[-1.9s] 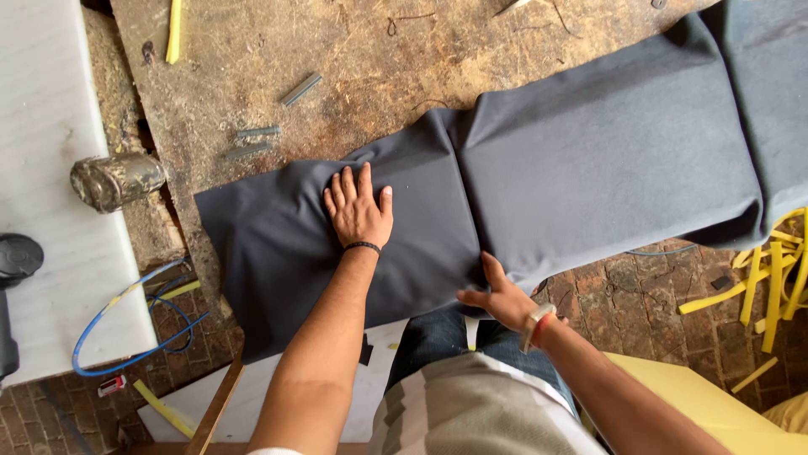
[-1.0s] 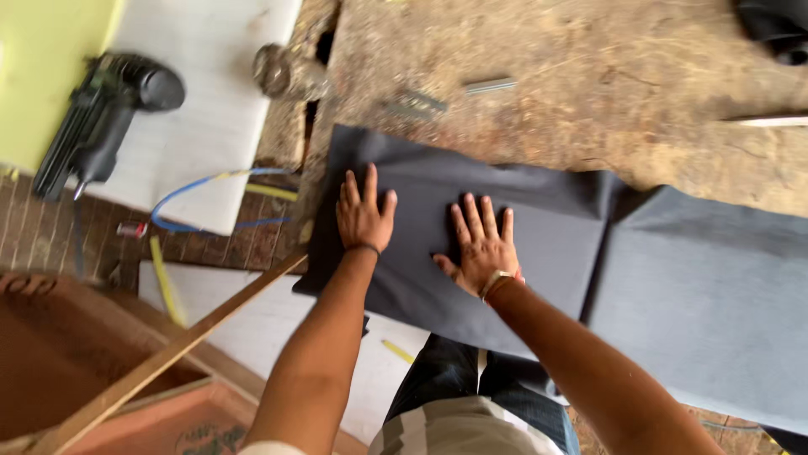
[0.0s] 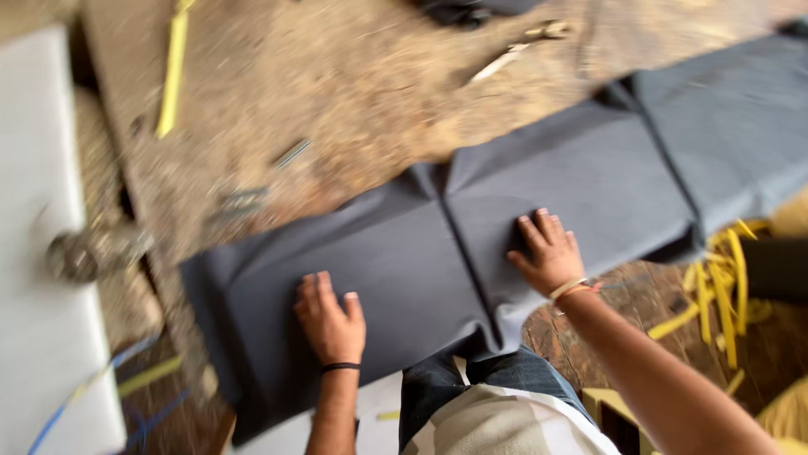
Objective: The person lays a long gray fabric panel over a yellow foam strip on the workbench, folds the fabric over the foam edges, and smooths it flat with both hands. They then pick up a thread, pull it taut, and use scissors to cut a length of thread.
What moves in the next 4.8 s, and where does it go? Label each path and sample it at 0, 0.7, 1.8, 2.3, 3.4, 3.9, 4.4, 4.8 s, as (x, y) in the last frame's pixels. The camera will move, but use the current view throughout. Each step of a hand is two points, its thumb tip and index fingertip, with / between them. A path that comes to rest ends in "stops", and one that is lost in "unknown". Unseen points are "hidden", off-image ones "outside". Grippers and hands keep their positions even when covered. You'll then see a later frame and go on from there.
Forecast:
long gray fabric panel: (568, 190) (619, 155) (732, 128) (776, 107) (773, 101) (656, 167) (646, 180) (654, 178)
left hand: (351, 295)/(321, 273) (468, 257)/(438, 222) (759, 115)/(774, 86) (784, 144)/(780, 99) outside/(767, 100) (595, 153)/(579, 156) (566, 154)/(561, 129) (723, 59)/(702, 40)
right hand: (511, 254)/(524, 215) (614, 237)/(630, 198) (729, 174)/(722, 144) outside outside (772, 143)/(750, 142) (791, 187)/(768, 198) (770, 211)/(756, 209)

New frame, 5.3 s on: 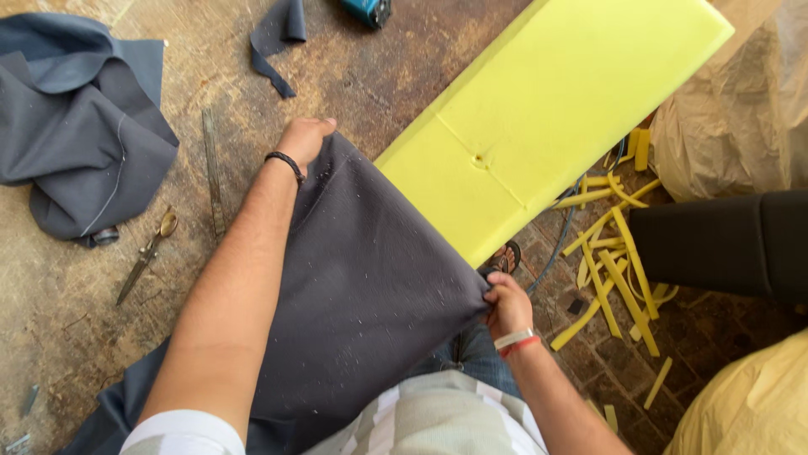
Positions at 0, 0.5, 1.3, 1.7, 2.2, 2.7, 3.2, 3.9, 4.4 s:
long gray fabric panel: (360, 297) (365, 283) (397, 265) (405, 258) (397, 255) (406, 249) (409, 249) stops
left hand: (337, 116)/(341, 130) (344, 132)/(342, 102) (384, 111)/(383, 76) (386, 86)/(378, 79) (391, 112)/(391, 90) (387, 99)/(390, 85) (393, 97)/(392, 79) (396, 88)/(392, 80) (382, 91)/(376, 84)
right hand: (489, 290)/(488, 274) (500, 288)/(500, 264) (545, 250)/(554, 236) (528, 254)/(542, 237) (510, 261)/(532, 231) (521, 256)/(535, 238) (526, 247)/(538, 233) (533, 243)/(540, 234) (532, 253)/(541, 246)

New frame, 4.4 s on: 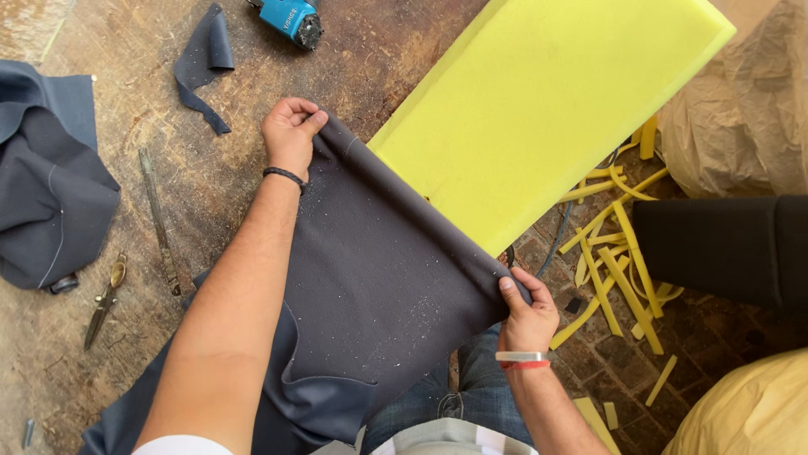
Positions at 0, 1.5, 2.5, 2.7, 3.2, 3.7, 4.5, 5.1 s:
long gray fabric panel: (372, 284) (330, 290) (337, 298) (345, 298) (346, 294) (352, 300) (354, 306) (281, 331)
left hand: (325, 109)/(316, 102) (448, 263)/(466, 236) (407, 228)/(418, 191) (405, 224)/(415, 192) (380, 206)/(394, 170) (373, 182)/(372, 149) (387, 203)/(374, 163) (387, 271)/(366, 233)
right hand: (504, 281)/(515, 272) (456, 295)/(484, 260) (395, 262)/(428, 201) (400, 256)/(425, 199) (367, 250)/(394, 182) (350, 207)/(370, 173) (515, 296)/(535, 282) (326, 188)/(366, 144)

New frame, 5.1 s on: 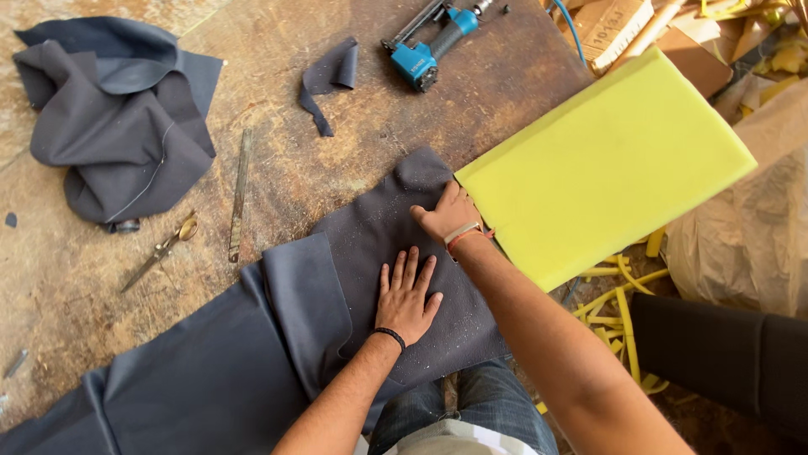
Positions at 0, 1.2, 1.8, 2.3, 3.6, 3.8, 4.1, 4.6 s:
long gray fabric panel: (335, 322) (303, 347) (393, 267) (424, 253) (361, 284) (355, 283) (405, 266) (448, 266)
left hand: (439, 294)/(430, 255) (383, 289)/(391, 268) (507, 255)/(475, 219) (511, 230)/(477, 205) (470, 276)/(466, 258) (468, 241)/(473, 225) (461, 228)/(469, 206) (461, 207)/(448, 184)
right hand: (413, 208)/(452, 182) (402, 327)/(419, 283) (727, 80)/(748, 69) (755, 85)/(755, 78) (487, 294)/(482, 254) (462, 273)/(473, 225) (444, 241)/(473, 211) (552, 372)/(561, 366)

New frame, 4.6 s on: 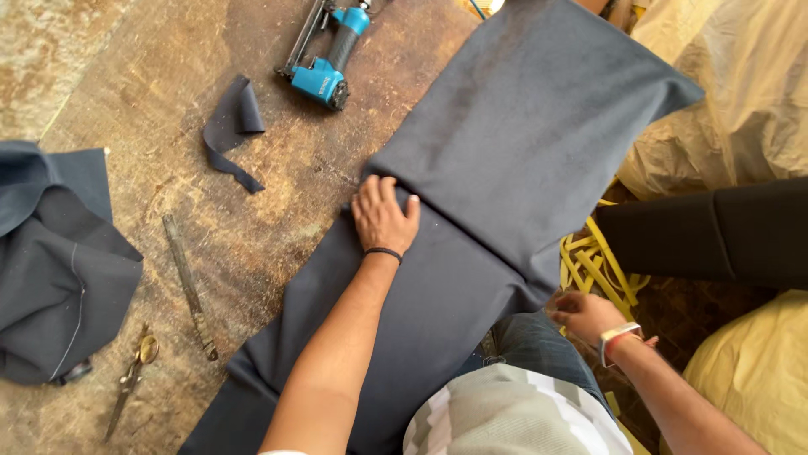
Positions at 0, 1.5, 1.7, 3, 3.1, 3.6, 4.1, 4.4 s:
long gray fabric panel: (423, 259) (412, 252) (402, 247) (409, 249) (412, 253) (335, 317) (312, 330) (301, 335)
left hand: (413, 199)/(392, 182) (402, 269)/(370, 237) (404, 268)/(370, 235) (380, 264)/(350, 240) (388, 252)/(351, 236) (494, 247)/(444, 228) (461, 357)/(433, 365) (430, 394)/(411, 401)
right hand: (549, 313)/(554, 302) (470, 252)/(480, 251) (428, 243)/(436, 216) (502, 143)/(505, 102) (512, 90)/(517, 44) (432, 166)/(405, 133) (428, 245)/(387, 229) (422, 237)/(383, 222)

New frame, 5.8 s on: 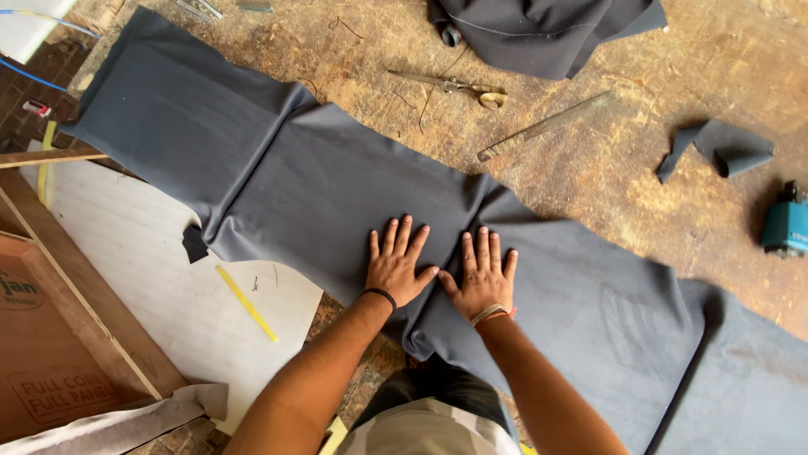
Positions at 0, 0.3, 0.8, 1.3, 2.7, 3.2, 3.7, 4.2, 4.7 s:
long gray fabric panel: (448, 259) (441, 267) (427, 275) (395, 285) stops
brass-handled scissors: (452, 86) (452, 86) (452, 86) (458, 107) (533, 137) stops
dark thread spool: (448, 33) (448, 33) (448, 33) (448, 33) (459, 68) (382, 173) (486, 92) (352, 73) (352, 73)
left hand: (434, 270)/(424, 227) (420, 242)/(413, 202) (380, 182)/(378, 149) (381, 190)/(380, 161) (473, 87)/(458, 95) (369, 164)/(387, 162) (304, 175)/(311, 177) (245, 231)/(253, 232) (258, 260)/(264, 260)
right hand: (440, 273)/(470, 235) (429, 248)/(463, 212) (447, 228)/(485, 211) (471, 140)/(477, 108) (411, 220)/(434, 212) (371, 193)/(392, 178) (463, 101)/(494, 83) (323, 124)/(331, 124) (340, 78)/(348, 77)

